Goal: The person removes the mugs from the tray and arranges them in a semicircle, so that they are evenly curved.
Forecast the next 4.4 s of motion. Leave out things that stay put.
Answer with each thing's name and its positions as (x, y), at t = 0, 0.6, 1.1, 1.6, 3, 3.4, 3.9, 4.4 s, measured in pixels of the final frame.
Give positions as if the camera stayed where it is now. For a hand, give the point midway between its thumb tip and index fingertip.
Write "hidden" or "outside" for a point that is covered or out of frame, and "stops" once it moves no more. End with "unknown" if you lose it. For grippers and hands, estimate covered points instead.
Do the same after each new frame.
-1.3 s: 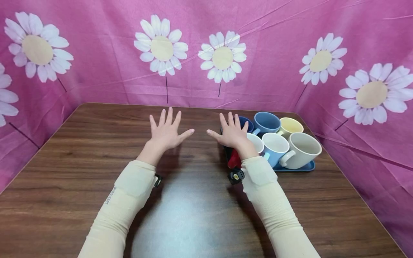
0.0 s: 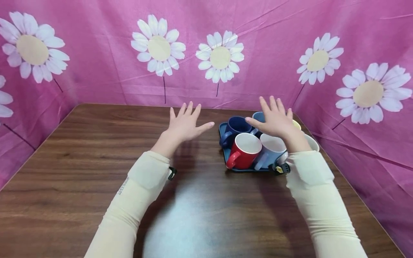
left hand: (210, 112) (224, 127) (232, 140) (241, 156) (246, 158) (246, 159) (242, 160) (230, 163)
right hand: (259, 107) (307, 120) (324, 143) (318, 151) (306, 162) stops

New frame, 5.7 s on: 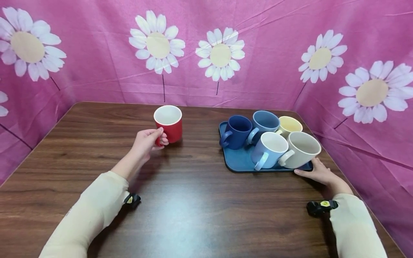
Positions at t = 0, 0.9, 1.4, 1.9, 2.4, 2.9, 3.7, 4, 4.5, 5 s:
red mug: (168, 124) (155, 106) (154, 103) stops
left hand: (167, 132) (155, 110) (155, 106) (152, 106) (151, 105) (151, 106) (142, 107) (142, 108) (146, 111) (165, 115)

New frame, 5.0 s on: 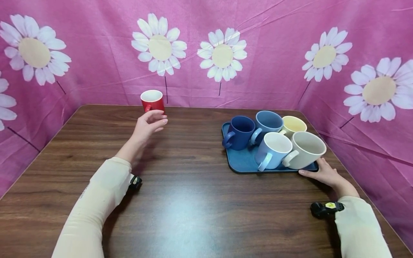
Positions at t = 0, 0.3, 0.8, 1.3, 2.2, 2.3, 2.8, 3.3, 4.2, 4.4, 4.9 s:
navy blue mug: (240, 133) (240, 133) (240, 133) (240, 133) (241, 133) (241, 133) (241, 132) (241, 132) (213, 118) (203, 118) (174, 120)
left hand: (167, 116) (184, 120) (212, 125) (225, 128) (237, 137) (238, 136) (239, 137) (238, 136) (210, 124) (199, 124) (169, 128)

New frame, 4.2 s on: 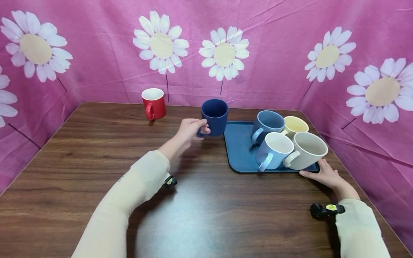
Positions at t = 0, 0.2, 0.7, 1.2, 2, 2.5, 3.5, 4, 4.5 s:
navy blue mug: (214, 118) (204, 117) (175, 119) (144, 122) (126, 113) (128, 110) (130, 108) stops
left hand: (211, 123) (200, 123) (170, 126) (138, 128) (122, 116) (125, 112) (130, 111) stops

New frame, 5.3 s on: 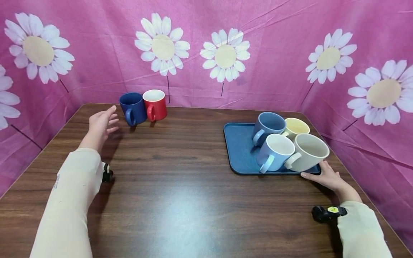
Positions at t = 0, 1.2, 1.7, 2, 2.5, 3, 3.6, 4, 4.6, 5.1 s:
left hand: (115, 106) (153, 73) (185, 78) (211, 86) (233, 100) (249, 120) (262, 130) (268, 134) (269, 134) (265, 133)

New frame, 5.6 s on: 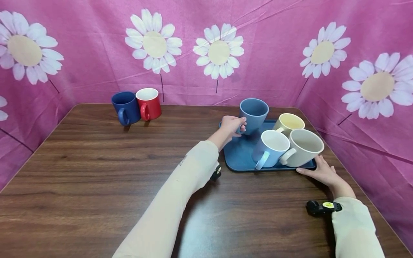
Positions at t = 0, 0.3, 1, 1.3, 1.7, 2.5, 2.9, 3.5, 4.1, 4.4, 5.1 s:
slate blue mug: (253, 116) (243, 110) (216, 103) (202, 105) (185, 107) (170, 107) stops
left hand: (251, 122) (241, 115) (214, 108) (200, 109) (184, 111) (169, 111) (168, 110) (166, 109) (164, 110) (160, 109) (160, 106)

